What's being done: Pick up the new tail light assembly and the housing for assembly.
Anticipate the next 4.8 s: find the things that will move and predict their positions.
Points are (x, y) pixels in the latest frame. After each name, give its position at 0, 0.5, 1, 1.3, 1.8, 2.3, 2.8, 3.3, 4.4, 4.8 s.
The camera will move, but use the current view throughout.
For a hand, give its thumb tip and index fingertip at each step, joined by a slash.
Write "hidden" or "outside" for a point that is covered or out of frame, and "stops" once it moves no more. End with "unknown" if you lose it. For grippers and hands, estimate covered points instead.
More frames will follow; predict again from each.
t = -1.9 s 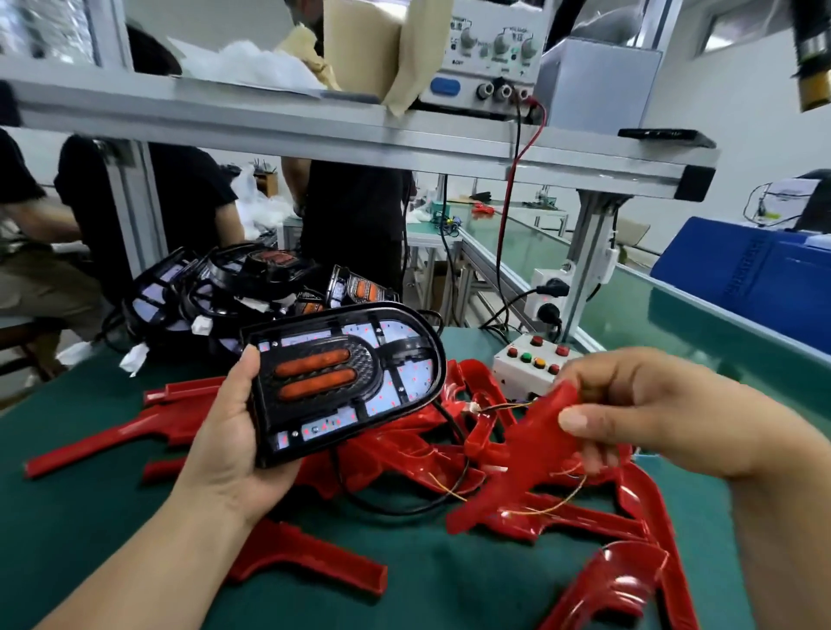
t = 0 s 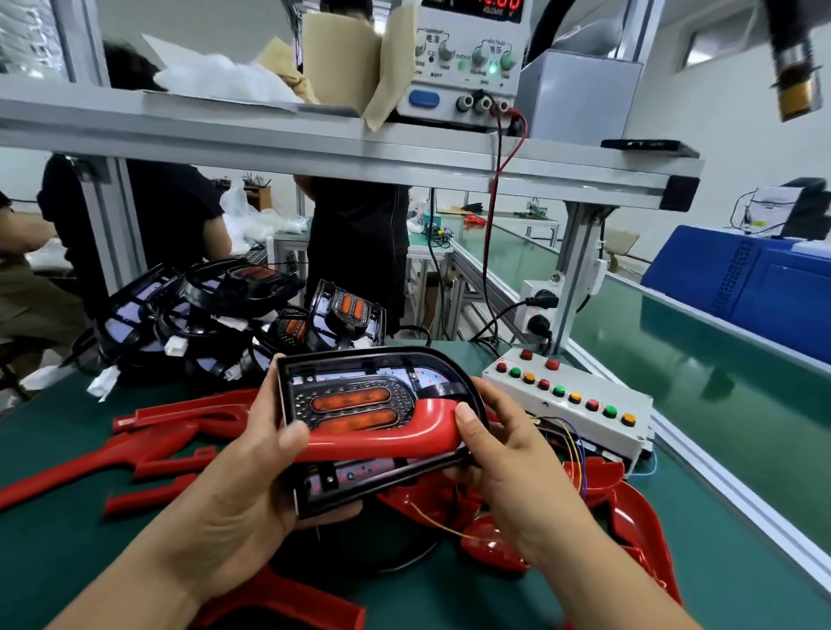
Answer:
black tail light assembly with cable: (379, 422) (385, 422) (371, 420) (372, 421) (374, 430) (349, 400) (373, 412) (368, 413) (382, 423) (392, 421)
red curved lens cover: (390, 439) (412, 459) (399, 445) (431, 494) (672, 504) stops
red curved lens cover: (590, 622) (590, 622) (590, 622) (590, 622) (590, 622) outside (457, 413) (427, 437) (418, 462) (433, 462)
left hand: (322, 468)/(329, 365) (371, 536)/(302, 352) (346, 514)/(302, 360) (332, 410)/(303, 349) (365, 461)/(306, 371) (322, 429)/(293, 365) (336, 427)/(314, 365) (344, 439)/(309, 360) (358, 500)/(306, 365) (365, 497)/(308, 344)
right hand: (457, 410)/(456, 372) (458, 414)/(471, 360) (447, 416)/(450, 407) (475, 410)/(483, 420) (453, 407)/(458, 418) (456, 625)/(489, 593) (509, 380)/(501, 330) (477, 403)/(477, 356) (465, 403)/(483, 376) (474, 416)/(452, 395)

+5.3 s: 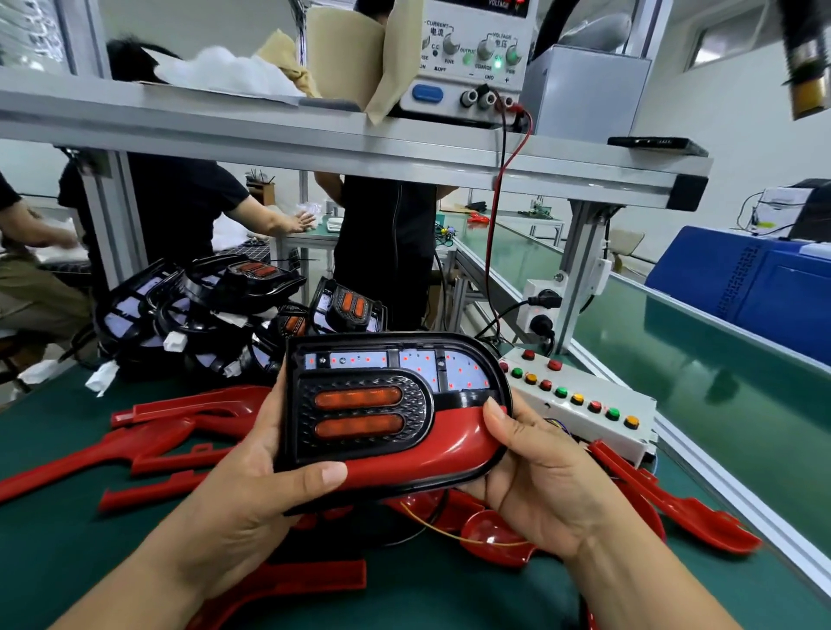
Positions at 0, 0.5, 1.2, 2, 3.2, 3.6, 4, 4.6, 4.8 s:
black tail light assembly with cable: (392, 413) (391, 405) (393, 399) (423, 383) (464, 340) (483, 327) (465, 347) (388, 442) (392, 449)
red curved lens cover: (422, 461) (403, 460) (401, 454) (418, 424) (458, 375) (478, 365) (455, 382) (395, 484) (401, 491)
red curved lens cover: hidden hidden hidden hidden (455, 524) (431, 517) (395, 435) (410, 378) (423, 381)
left hand: (350, 482)/(329, 357) (350, 478)/(323, 362) (352, 459)/(332, 358) (248, 392)/(252, 361) (438, 569)/(466, 550) (429, 543)/(427, 521) (407, 453)/(411, 390) (427, 422)/(459, 334) (440, 433)/(478, 338)
right hand: (471, 414)/(443, 389) (459, 425)/(444, 374) (470, 422)/(446, 384) (481, 409)/(467, 382) (531, 370)/(499, 355) (551, 365)/(513, 349) (527, 373)/(503, 348) (444, 437)/(437, 375) (451, 439)/(442, 378)

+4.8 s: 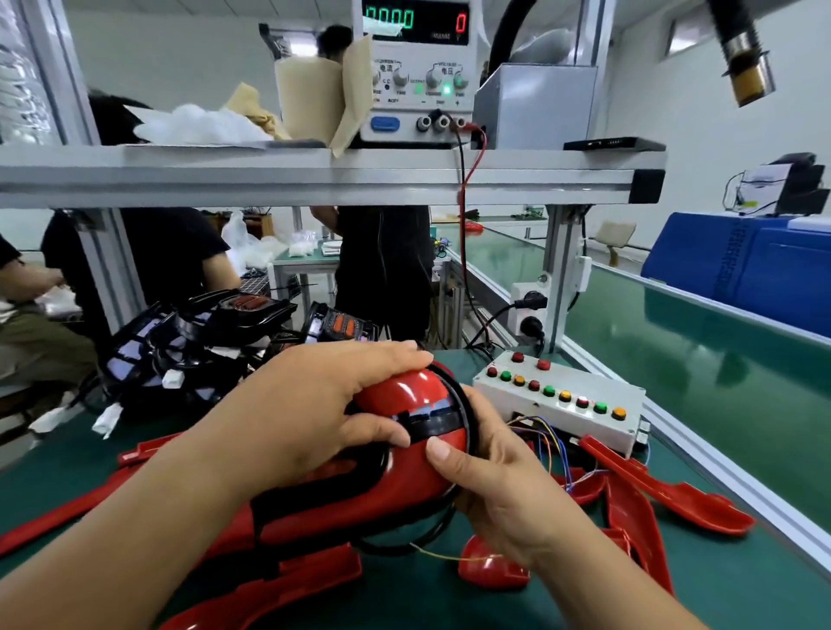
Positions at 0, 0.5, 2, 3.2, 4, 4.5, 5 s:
black tail light assembly with cable: (370, 461) (366, 465) (375, 471) (382, 472) (387, 471) (384, 471) (375, 474)
red curved lens cover: (377, 500) (372, 506) (391, 515) (399, 522) (402, 519) (400, 518) (392, 525)
red curved lens cover: (393, 394) (400, 401) (379, 407) (382, 414) (386, 413) (381, 410) (379, 414)
left hand: (414, 442)/(442, 347) (429, 441)/(441, 366) (313, 432)/(326, 399) (327, 435)/(337, 407) (307, 421)/(323, 404) (304, 414)/(322, 405) (274, 411)/(321, 400)
right hand: (425, 446)/(417, 389) (423, 443)/(414, 387) (431, 413)/(423, 393) (424, 429)/(414, 404) (434, 423)/(419, 407) (432, 416)/(416, 408) (440, 415)/(414, 425)

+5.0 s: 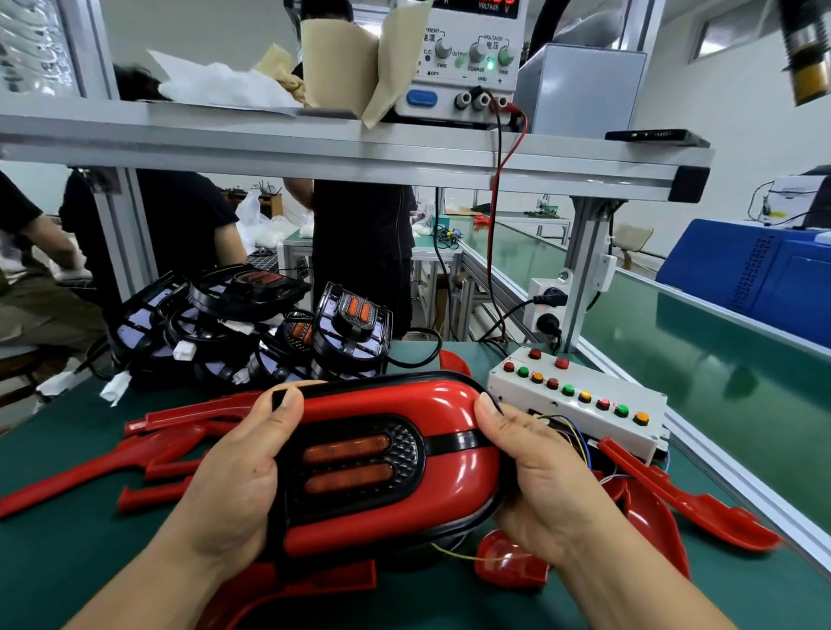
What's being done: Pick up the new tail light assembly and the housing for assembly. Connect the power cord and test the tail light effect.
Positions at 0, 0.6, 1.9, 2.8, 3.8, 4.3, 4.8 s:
black tail light assembly with cable: (387, 462) (389, 471) (398, 451) (394, 613) outside stops
red curved lens cover: (405, 516) (402, 527) (410, 519) outside outside stops
red curved lens cover: (396, 401) (400, 411) (408, 390) (414, 528) (421, 562) stops
white test connector with colored wires: hidden hidden hidden (511, 453) (488, 422) (500, 372) (550, 344)
left hand: (294, 390)/(341, 382) (314, 385)/(351, 387) (304, 364)/(325, 362) (339, 480)/(332, 507) (438, 403)/(426, 401) (423, 325)/(426, 304) (499, 312)/(505, 283)
right hand: (469, 407)/(439, 414) (450, 420)/(427, 415) (500, 376)/(460, 399) (512, 496)/(516, 554) (525, 421)/(521, 436) (537, 380)/(528, 389) (561, 358)/(561, 363)

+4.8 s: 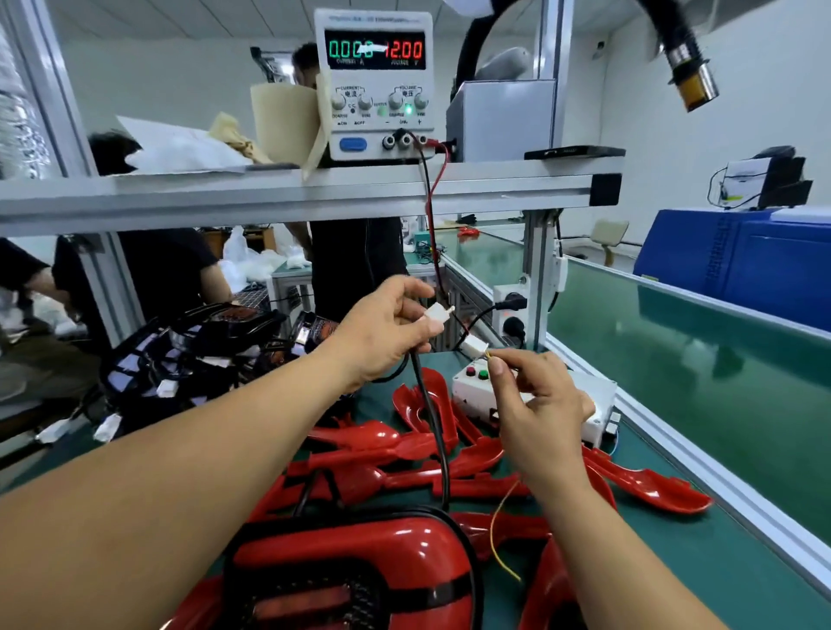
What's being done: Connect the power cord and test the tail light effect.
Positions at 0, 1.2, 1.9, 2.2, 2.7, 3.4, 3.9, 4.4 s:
black tail light assembly with cable: (351, 598) (351, 598) (351, 598) (351, 598) (341, 610) (328, 524) (330, 514) (331, 505)
red curved lens cover: (428, 621) (428, 621) (428, 621) (428, 621) outside (328, 573) (331, 560) (333, 547)
red curved lens cover: (370, 546) (370, 546) (370, 546) (370, 546) (365, 540) (352, 466) (350, 457) (348, 449)
white test connector with colored wires: (474, 347) (480, 358) (470, 372) (474, 386) (474, 400) (418, 405) stops
left hand: (433, 324)/(438, 297) (452, 336)/(465, 357) (464, 344)/(471, 370) (281, 429)/(318, 427) (236, 506)/(287, 503) (228, 425)/(257, 422) unknown
right hand: (487, 358)/(481, 363) (500, 360)/(489, 358) (481, 371)/(478, 378) (495, 381)/(490, 389) (500, 387)/(494, 393) (419, 399)/(456, 394) (412, 404)/(454, 383) (403, 410)/(453, 385)

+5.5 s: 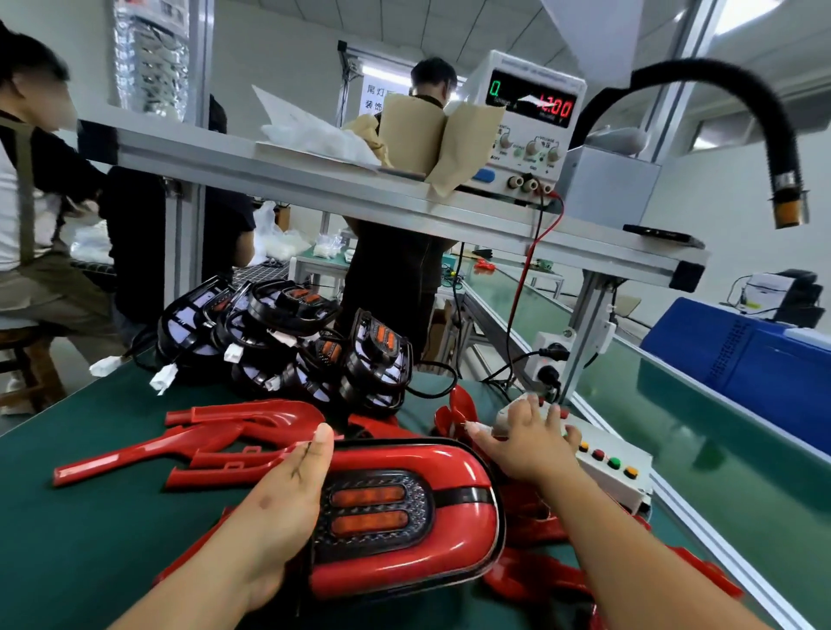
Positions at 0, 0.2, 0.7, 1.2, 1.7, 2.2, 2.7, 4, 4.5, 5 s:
black tail light assembly with cable: (400, 512) (401, 509) (400, 510) (398, 511) (400, 508) (399, 510) (398, 512) (398, 514) (404, 531) (411, 557)
red curved lens cover: (418, 562) (422, 561) (421, 560) (419, 559) (417, 560) (415, 559) (416, 559) (414, 563) (419, 584) (424, 615)
red curved lens cover: (415, 461) (418, 461) (415, 459) (413, 458) (412, 459) (414, 458) (412, 460) (414, 461) (422, 476) (432, 501)
right hand: (468, 422)/(515, 406) (541, 435)/(598, 440) (546, 462)/(601, 454) (544, 465)/(595, 454) (496, 436)/(538, 413) (487, 443)/(530, 420) (470, 423)/(499, 419) (467, 416)/(497, 427) (488, 396)/(499, 413) (507, 470)/(455, 443)

